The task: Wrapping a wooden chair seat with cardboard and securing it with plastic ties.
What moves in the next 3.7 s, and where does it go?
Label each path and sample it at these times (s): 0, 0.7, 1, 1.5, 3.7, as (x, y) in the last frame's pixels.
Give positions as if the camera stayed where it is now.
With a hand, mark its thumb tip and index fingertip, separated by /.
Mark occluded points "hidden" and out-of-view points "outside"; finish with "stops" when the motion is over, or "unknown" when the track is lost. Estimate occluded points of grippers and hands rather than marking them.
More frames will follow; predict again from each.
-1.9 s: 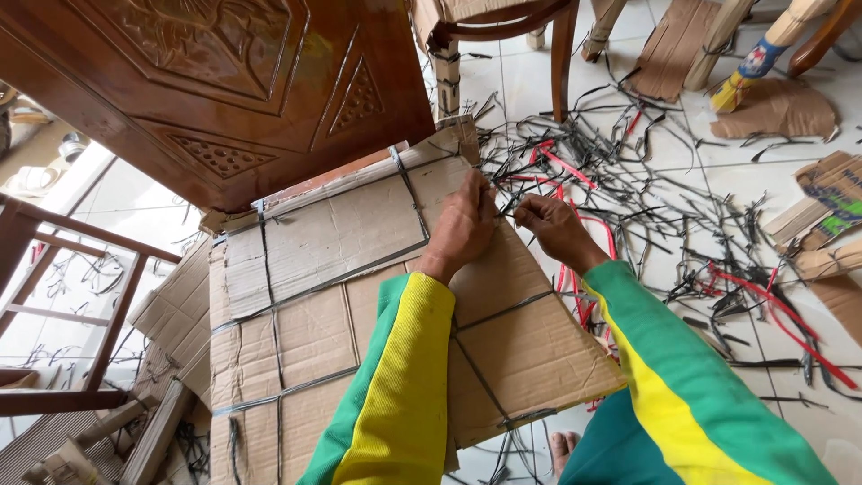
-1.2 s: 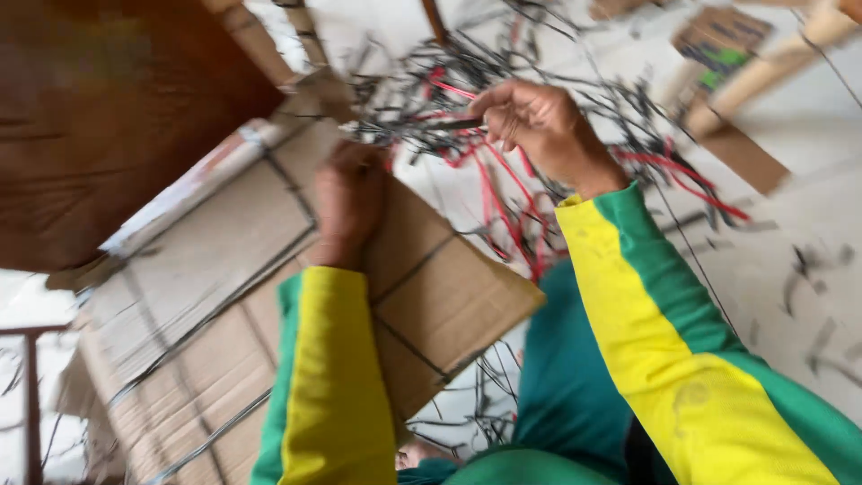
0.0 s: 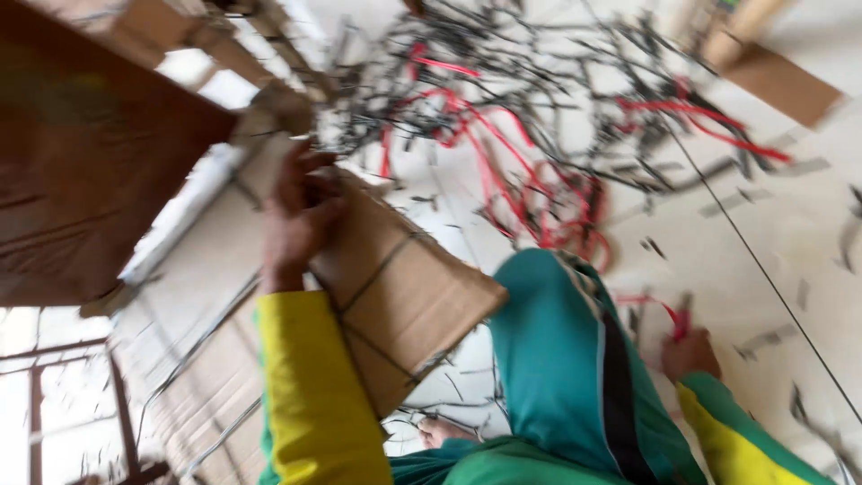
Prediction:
red-handled utility knife: (683, 321) (695, 231) (569, 175) (365, 202) hidden
black plastic tie strip: (292, 131) (280, 150) (273, 152) (310, 154) hidden
left hand: (337, 208)/(313, 143) (314, 179)/(313, 179) (311, 181)/(307, 177) (309, 180)/(310, 168) (481, 445)/(483, 449)
right hand: (671, 333)/(688, 342) (696, 256)/(704, 247) (580, 195)/(578, 172) (373, 214)/(374, 185) (695, 229)/(680, 229)

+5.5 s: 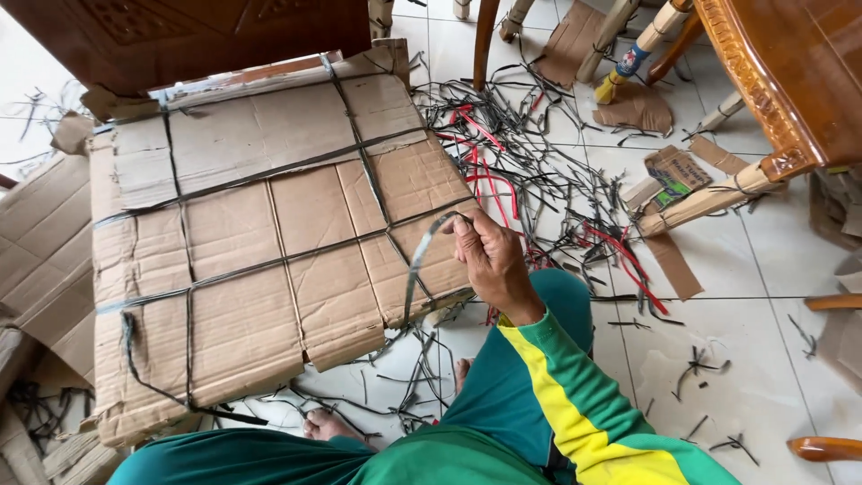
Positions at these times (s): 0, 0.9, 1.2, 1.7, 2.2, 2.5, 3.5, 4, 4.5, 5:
black plastic tie strip: (419, 253) (417, 251) (420, 248) (435, 253) (435, 258) (437, 257) (438, 256) (438, 257) (437, 255) (448, 253)
right hand: (459, 223)/(444, 232) (454, 224)/(441, 235) (456, 221)/(443, 231) (470, 223)/(457, 227) (468, 225)/(460, 238) (468, 225)/(465, 245) (468, 225)/(465, 244) (470, 224)/(461, 238) (474, 222)/(458, 233) (488, 216)/(470, 225)

